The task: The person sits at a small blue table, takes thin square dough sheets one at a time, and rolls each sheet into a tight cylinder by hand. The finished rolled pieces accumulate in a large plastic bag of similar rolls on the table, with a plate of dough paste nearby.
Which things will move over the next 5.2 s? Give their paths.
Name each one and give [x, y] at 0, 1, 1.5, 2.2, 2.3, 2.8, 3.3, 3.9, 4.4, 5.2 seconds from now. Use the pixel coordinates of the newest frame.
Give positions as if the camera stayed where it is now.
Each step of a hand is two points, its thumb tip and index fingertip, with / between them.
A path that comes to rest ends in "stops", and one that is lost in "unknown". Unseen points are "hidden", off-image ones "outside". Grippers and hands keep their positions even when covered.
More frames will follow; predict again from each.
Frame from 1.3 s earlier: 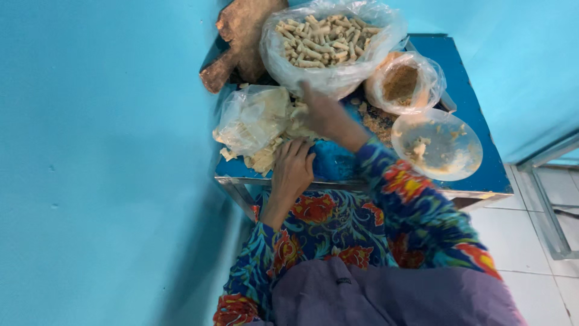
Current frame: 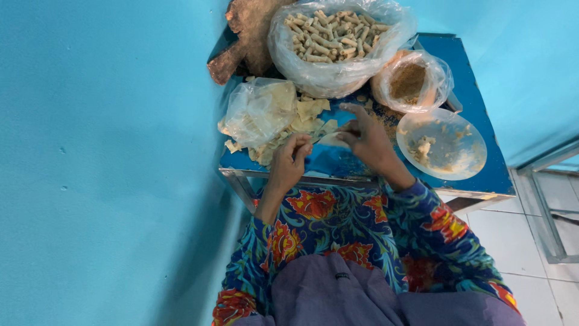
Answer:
thin square pale dough sheet: [327, 139] [332, 154] [330, 159] [338, 168] [336, 168] [336, 168] [336, 168] [340, 170] stops
left hand: [308, 144]/[309, 136] [321, 152]/[322, 151] [321, 150]/[324, 159] [337, 187]/[329, 173] [353, 191]/[347, 178] [418, 210]/[427, 181] [337, 192]/[329, 172] [330, 183]/[332, 175] stops
right hand: [339, 137]/[343, 107] [345, 164]/[364, 123] [339, 156]/[350, 128] [453, 149]/[433, 134] [464, 153]/[441, 140] [447, 164]/[431, 153] [411, 153]/[394, 148] [358, 164]/[348, 150] [365, 150]/[356, 148] [386, 90]/[394, 80]

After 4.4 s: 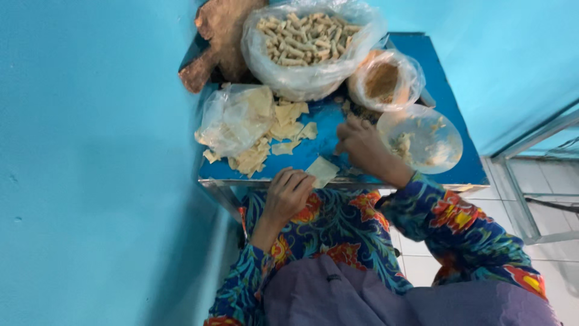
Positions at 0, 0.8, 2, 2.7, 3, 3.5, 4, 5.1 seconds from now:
left hand: [312, 184]/[313, 177] [316, 186]/[314, 179] [315, 186]/[313, 180] [311, 181]/[310, 177] [312, 180]/[310, 177] [312, 184]/[312, 180] [315, 187]/[315, 178] [325, 190]/[322, 181]
right hand: [346, 150]/[337, 149] [361, 90]/[368, 80] [333, 184]/[321, 169] [330, 187]/[328, 174] [329, 192]/[330, 175] [337, 183]/[334, 176] [341, 184]/[330, 179] [339, 168]/[339, 148]

